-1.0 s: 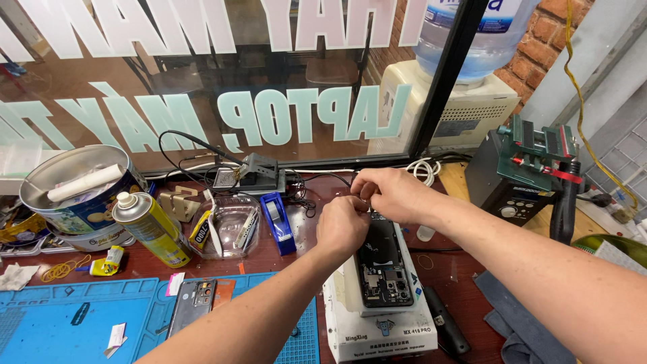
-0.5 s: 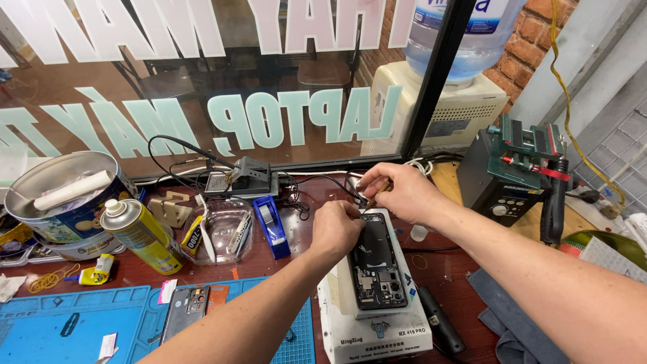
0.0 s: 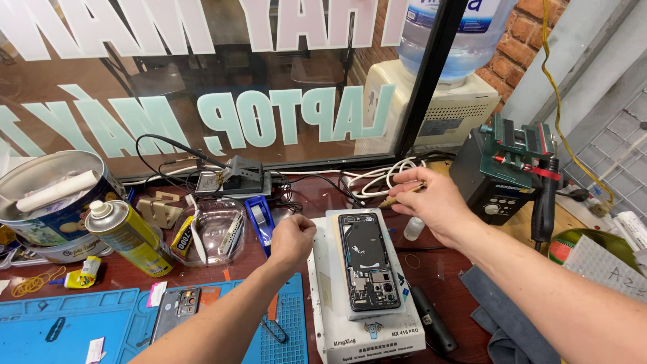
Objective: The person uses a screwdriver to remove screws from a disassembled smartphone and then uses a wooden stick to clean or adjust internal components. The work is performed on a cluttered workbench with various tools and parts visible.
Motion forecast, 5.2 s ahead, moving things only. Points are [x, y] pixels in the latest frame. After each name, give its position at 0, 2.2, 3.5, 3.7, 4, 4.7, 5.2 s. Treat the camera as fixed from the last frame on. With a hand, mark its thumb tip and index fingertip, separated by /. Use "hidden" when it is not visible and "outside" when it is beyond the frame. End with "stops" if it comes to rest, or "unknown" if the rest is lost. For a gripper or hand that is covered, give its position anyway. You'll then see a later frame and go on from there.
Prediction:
black smartphone with exposed internals: [369, 261] [369, 261] [371, 261] [369, 259] [366, 257] [357, 221] [365, 247]
brass-colored precision screwdriver: [401, 194] [351, 178] [401, 237] [394, 234] [391, 232] [421, 223] [391, 227]
left hand: [312, 230]/[311, 229] [356, 194]/[353, 202] [345, 230]/[342, 230] [346, 228]/[341, 229] [349, 230]/[329, 210] [322, 228]/[317, 213] [352, 253]/[345, 248]
right hand: [396, 194]/[392, 180] [439, 71]/[431, 55] [389, 247]/[389, 246] [384, 244]/[385, 244] [378, 241]/[380, 241] [413, 207]/[409, 222] [375, 233]/[374, 235]

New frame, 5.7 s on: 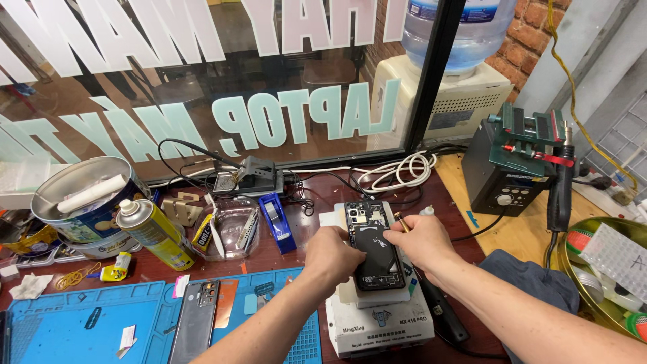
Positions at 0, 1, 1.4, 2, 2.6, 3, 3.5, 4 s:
brass-colored precision screwdriver: [404, 225] [369, 207] [361, 208] [346, 222] hidden hidden hidden [368, 194]
left hand: [361, 257]/[350, 243] [357, 236]/[343, 227] [356, 236]/[343, 227] [354, 235]/[348, 232] [354, 230]/[348, 225] [351, 230]/[346, 225] [354, 233]/[348, 231] [331, 226]/[331, 227]
right hand: [386, 235]/[390, 236] [368, 195]/[370, 188] [358, 198]/[363, 189] [343, 216]/[336, 206] [340, 208]/[329, 207] [341, 214]/[325, 209] [342, 215]/[329, 206] [363, 193]/[354, 182]

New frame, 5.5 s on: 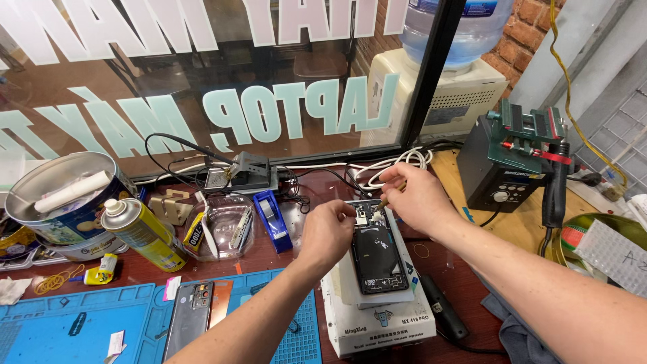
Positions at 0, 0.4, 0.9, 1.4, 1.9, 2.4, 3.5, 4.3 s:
brass-colored precision screwdriver: [389, 196] [376, 196] [376, 197] [376, 199] [375, 202] [377, 193] [382, 195] [385, 195]
left hand: [349, 220]/[351, 214] [359, 229]/[357, 222] stops
right hand: [386, 189]/[381, 179] [373, 189]/[368, 185] [363, 191]/[359, 187] [374, 191]/[363, 181] [368, 190]/[365, 185] [367, 198]/[362, 183] [380, 190]/[372, 177] [384, 190]/[377, 176]

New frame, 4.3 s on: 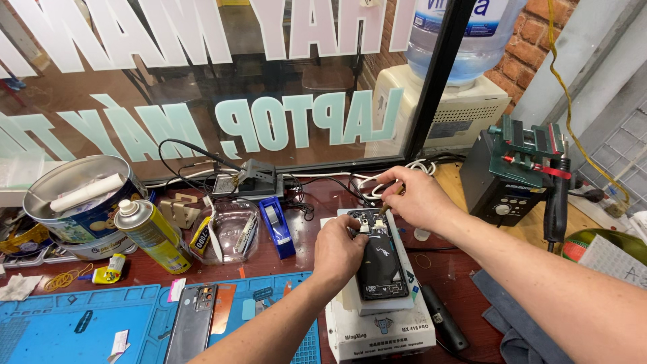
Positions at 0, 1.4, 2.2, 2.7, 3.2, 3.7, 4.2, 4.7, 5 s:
brass-colored precision screwdriver: [388, 203] [404, 201] [391, 213] [382, 207] [372, 201] [372, 202] [372, 203] [372, 203] [379, 206]
left hand: [365, 238]/[357, 227] [336, 237]/[337, 233] [363, 233]/[334, 218] [367, 240]/[334, 216] [369, 242]/[335, 217] [369, 243]/[337, 222] [368, 244]/[335, 221] [366, 244]/[334, 211] [368, 243]/[336, 215]
right hand: [388, 198]/[381, 184] [398, 197]/[393, 181] [390, 207]/[385, 192] [369, 200]/[370, 195] [364, 200]/[353, 193] [366, 203]/[349, 198] [372, 208]/[354, 198] [373, 205]/[358, 193] [382, 205]/[362, 196]

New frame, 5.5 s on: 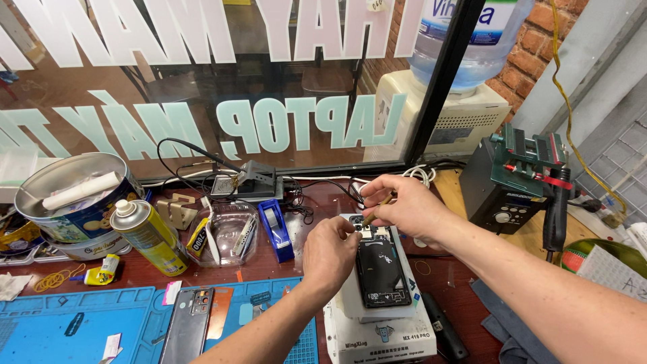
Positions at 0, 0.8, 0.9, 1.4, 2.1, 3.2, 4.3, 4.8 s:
brass-colored precision screwdriver: [377, 210] [418, 209] [418, 210] [410, 217] [393, 216] [391, 208] [404, 207] [397, 202]
left hand: [358, 236]/[350, 232] [331, 235]/[329, 241] [330, 234]/[329, 240] [372, 255]/[336, 225] [373, 259]/[332, 213] [372, 259]/[330, 211] [369, 244]/[359, 229] [341, 233]/[341, 231]
right hand: [374, 211]/[362, 197] [416, 204]/[409, 190] [419, 204]/[411, 190] [413, 209]/[403, 196] [396, 211]/[376, 201] [388, 207]/[371, 193] [404, 202]/[391, 187] [399, 196]/[390, 183]

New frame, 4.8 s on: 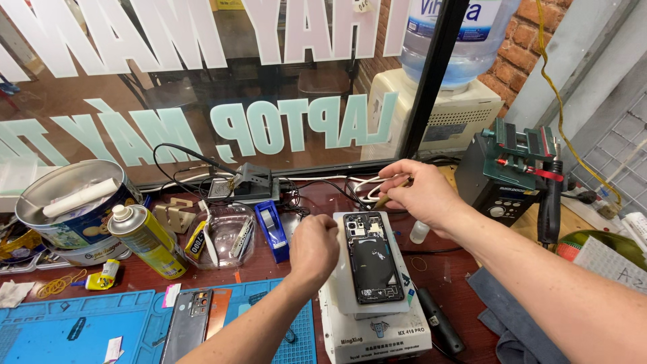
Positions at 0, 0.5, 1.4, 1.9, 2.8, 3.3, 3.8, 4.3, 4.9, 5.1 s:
left hand: [334, 230]/[334, 228] [317, 247]/[319, 244] [323, 242]/[320, 220] [321, 244]/[320, 225] [361, 252]/[326, 210] [362, 253]/[328, 210] [364, 254]/[328, 211] [364, 249]/[332, 219] [364, 255]/[332, 213] [365, 256]/[332, 213]
right hand: [389, 191]/[380, 179] [397, 198]/[386, 180] [391, 194]/[380, 182] [388, 194]/[372, 184] [379, 197]/[373, 190] [384, 196]/[375, 189] [389, 197]/[378, 188] [393, 193]/[385, 184] stops

